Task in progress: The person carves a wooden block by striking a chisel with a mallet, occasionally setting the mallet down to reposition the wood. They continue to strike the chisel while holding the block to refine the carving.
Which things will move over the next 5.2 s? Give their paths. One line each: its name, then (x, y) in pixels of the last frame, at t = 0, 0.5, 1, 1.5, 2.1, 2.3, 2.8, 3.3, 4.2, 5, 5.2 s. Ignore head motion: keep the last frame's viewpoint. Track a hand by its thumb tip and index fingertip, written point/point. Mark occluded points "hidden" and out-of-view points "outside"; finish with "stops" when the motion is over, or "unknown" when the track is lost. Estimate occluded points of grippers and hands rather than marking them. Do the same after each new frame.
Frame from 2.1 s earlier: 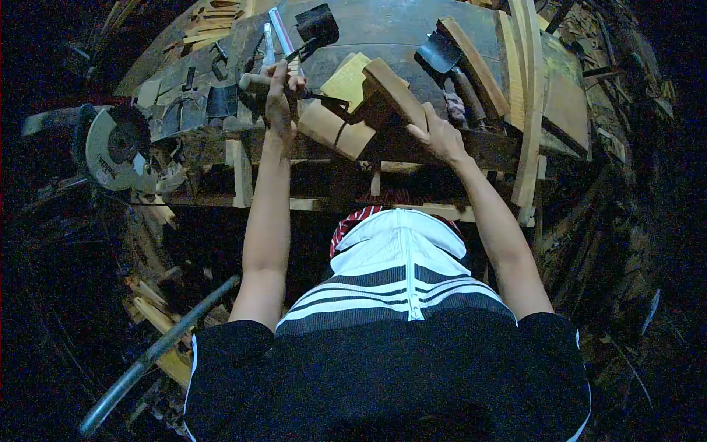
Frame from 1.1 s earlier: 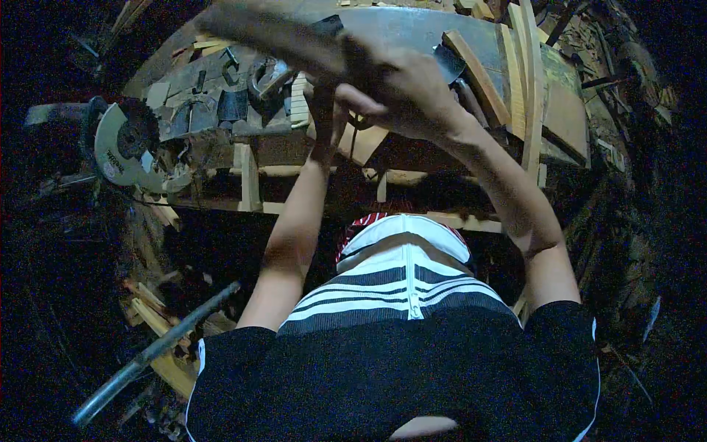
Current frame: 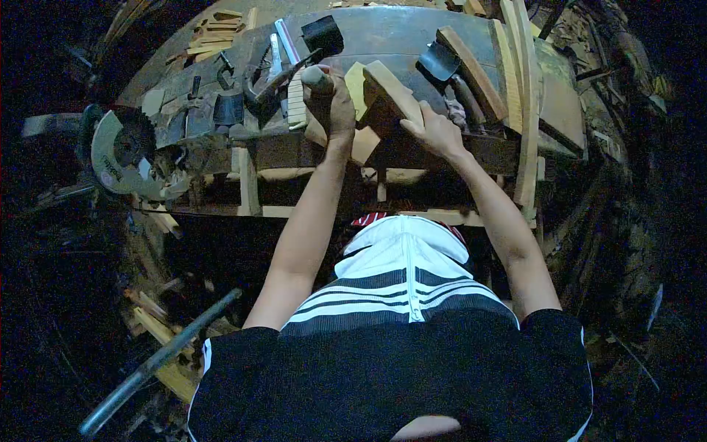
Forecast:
wooden-handled chisel: (328, 88) (281, 120) (324, 62) (336, 65) (330, 99) (327, 105) (350, 61) (353, 71) (370, 87) (345, 77) (352, 75)
left hand: (330, 70)/(324, 67) (238, 110)/(260, 114) (295, 37)/(308, 39) (336, 39)/(336, 57) (342, 103)/(340, 88) (343, 106)/(337, 92) (373, 40)/(367, 46) (379, 52)/(366, 65) (395, 73)/(385, 82) (359, 58)/(361, 60) (365, 54)/(364, 60)

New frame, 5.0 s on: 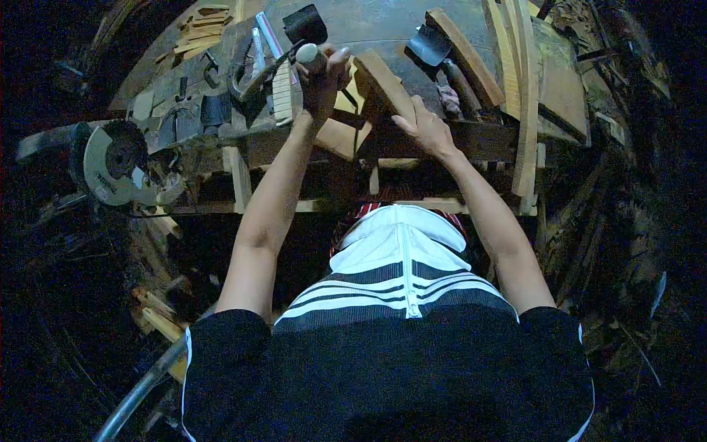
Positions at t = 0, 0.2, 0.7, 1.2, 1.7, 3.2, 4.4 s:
wooden-handled chisel: (324, 73) (330, 70) (326, 70) (329, 71) (360, 81) (273, 115) (296, 78)
wooden bar mallet: (389, 88) (391, 87) (389, 88) (391, 88) (426, 36) (387, 97) (389, 94)
left hand: (336, 51)/(340, 52) (342, 47)/(342, 53) (349, 49)/(339, 60) (349, 49)/(347, 61) (382, 76)/(376, 70) (252, 87)/(265, 104) (271, 57)/(285, 57)
right hand: (394, 119)/(414, 103) (394, 119)/(415, 102) (396, 119)/(415, 103) (395, 120)/(415, 106) (414, 86)/(429, 65) (401, 122)/(413, 108) (406, 112)/(397, 113)

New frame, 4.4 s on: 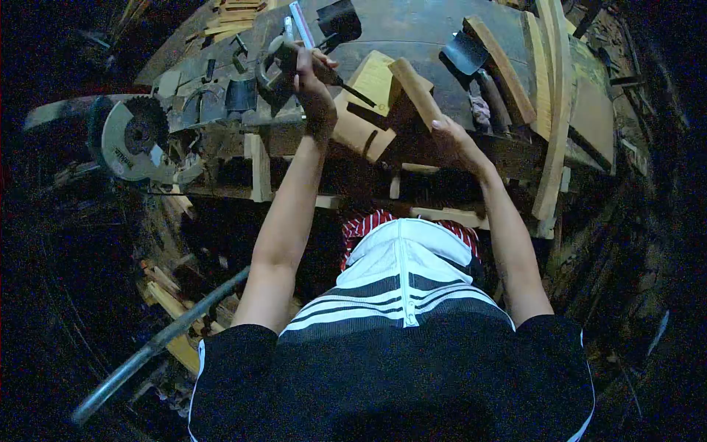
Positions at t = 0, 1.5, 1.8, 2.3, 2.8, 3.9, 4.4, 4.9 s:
wooden-handled chisel: (326, 74) (323, 86) (329, 81) (346, 74) (335, 78) (325, 84) (339, 80) (355, 88)
wooden bar mallet: (420, 99) (419, 105) (419, 105) (419, 105) (419, 104) (418, 106) (415, 49) (331, 41)
left hand: (301, 50)/(316, 51) (290, 53)/(302, 67) (312, 53)/(317, 58) (358, 64)/(349, 56) (335, 58)/(337, 60) (321, 54)/(317, 53) (356, 60)/(350, 54) (348, 76)/(355, 60)
right hand: (435, 121)/(426, 119) (428, 127)/(426, 121) (429, 128)/(425, 119) (428, 128)/(427, 120) (428, 127)/(426, 118) (426, 129)/(425, 118) (417, 86)/(423, 68) (386, 110)/(389, 62)

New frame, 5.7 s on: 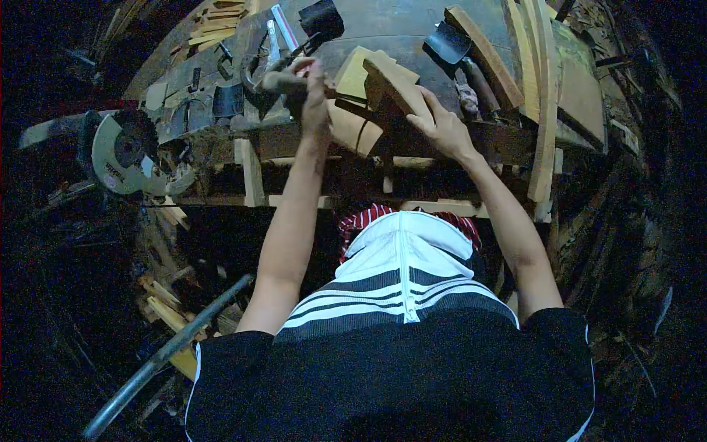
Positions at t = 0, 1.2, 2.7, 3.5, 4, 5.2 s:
wooden-handled chisel: (313, 90) (361, 53) (337, 54) (339, 62) hidden (292, 76)
wooden bar mallet: (402, 91) (411, 91) (407, 91) (402, 17) (325, 50) (400, 90)
left hand: (318, 62)/(315, 62) (365, 29)/(366, 33) (339, 29)/(334, 37) (346, 49)/(339, 48) (355, 56)/(331, 42) (267, 42)/(269, 45)
right hand: (412, 118)/(422, 91) (420, 110)/(422, 92) (417, 111)/(419, 93) (399, 46)/(403, 11) (369, 88)/(366, 38) (409, 118)/(420, 94)

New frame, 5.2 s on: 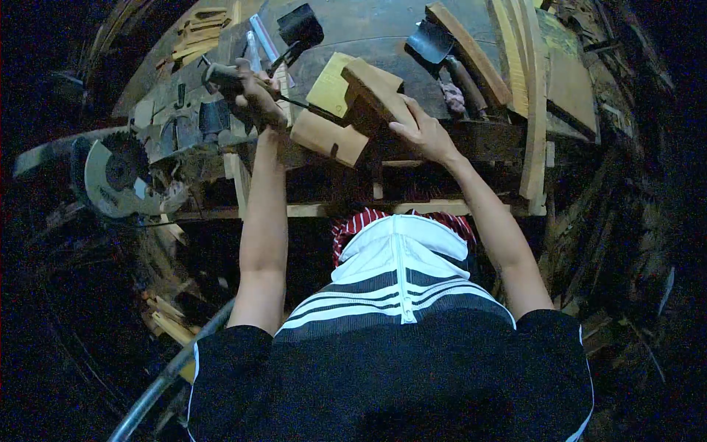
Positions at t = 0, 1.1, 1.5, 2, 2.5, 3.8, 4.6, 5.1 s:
wooden-handled chisel: (271, 93) (376, 111) (363, 105) (358, 99) (338, 90) (289, 82) (271, 94) (258, 113)
wooden bar mallet: (382, 96) (377, 81) (373, 77) (364, 72) (431, 11) (372, 89) (376, 95) (378, 95)
left hand: (242, 61)/(245, 63) (416, 109)/(407, 97) (400, 100)/(389, 90) (388, 88)/(376, 78) (364, 63)/(349, 60) (296, 64)/(292, 67) (282, 87)/(280, 85) (244, 96)/(241, 99)
right hand: (393, 125)/(403, 98) (406, 133)/(406, 122) (408, 127)/(409, 120) (397, 127)/(403, 101) (416, 75)/(421, 61) (382, 114)/(402, 105) (389, 124)/(405, 111) (389, 124)/(407, 110)

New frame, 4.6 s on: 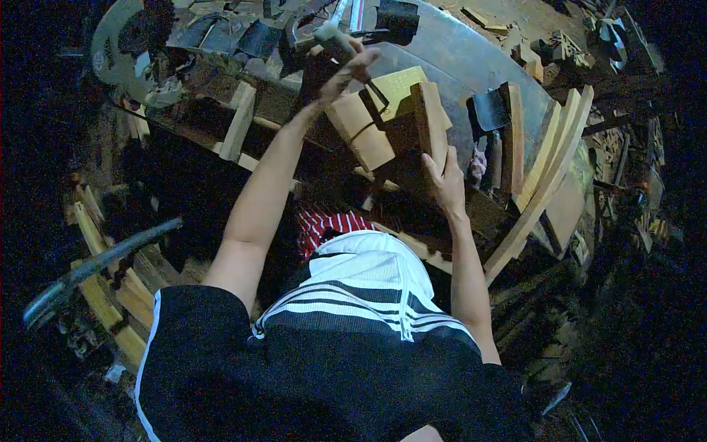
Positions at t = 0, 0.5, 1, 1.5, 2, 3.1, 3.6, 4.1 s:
wooden-handled chisel: (356, 63) (333, 70) (353, 67) (383, 80) (383, 77) (339, 57) (365, 51) (364, 55)
wooden bar mallet: (431, 126) (431, 127) (431, 127) (506, 81) (414, 62) (437, 123) stops
left hand: (372, 66)/(367, 61) (334, 46)/(326, 46) (364, 63)/(360, 59) (417, 82)/(410, 74) (403, 75)/(403, 61) (328, 15)/(333, 28) (362, 13)/(367, 30) (372, 20)/(369, 31)
right hand: (427, 157)/(443, 154) (426, 157)/(444, 154) (426, 158)/(443, 155) (485, 121)/(507, 81) (434, 122)/(458, 76) (431, 154)/(454, 145) stops

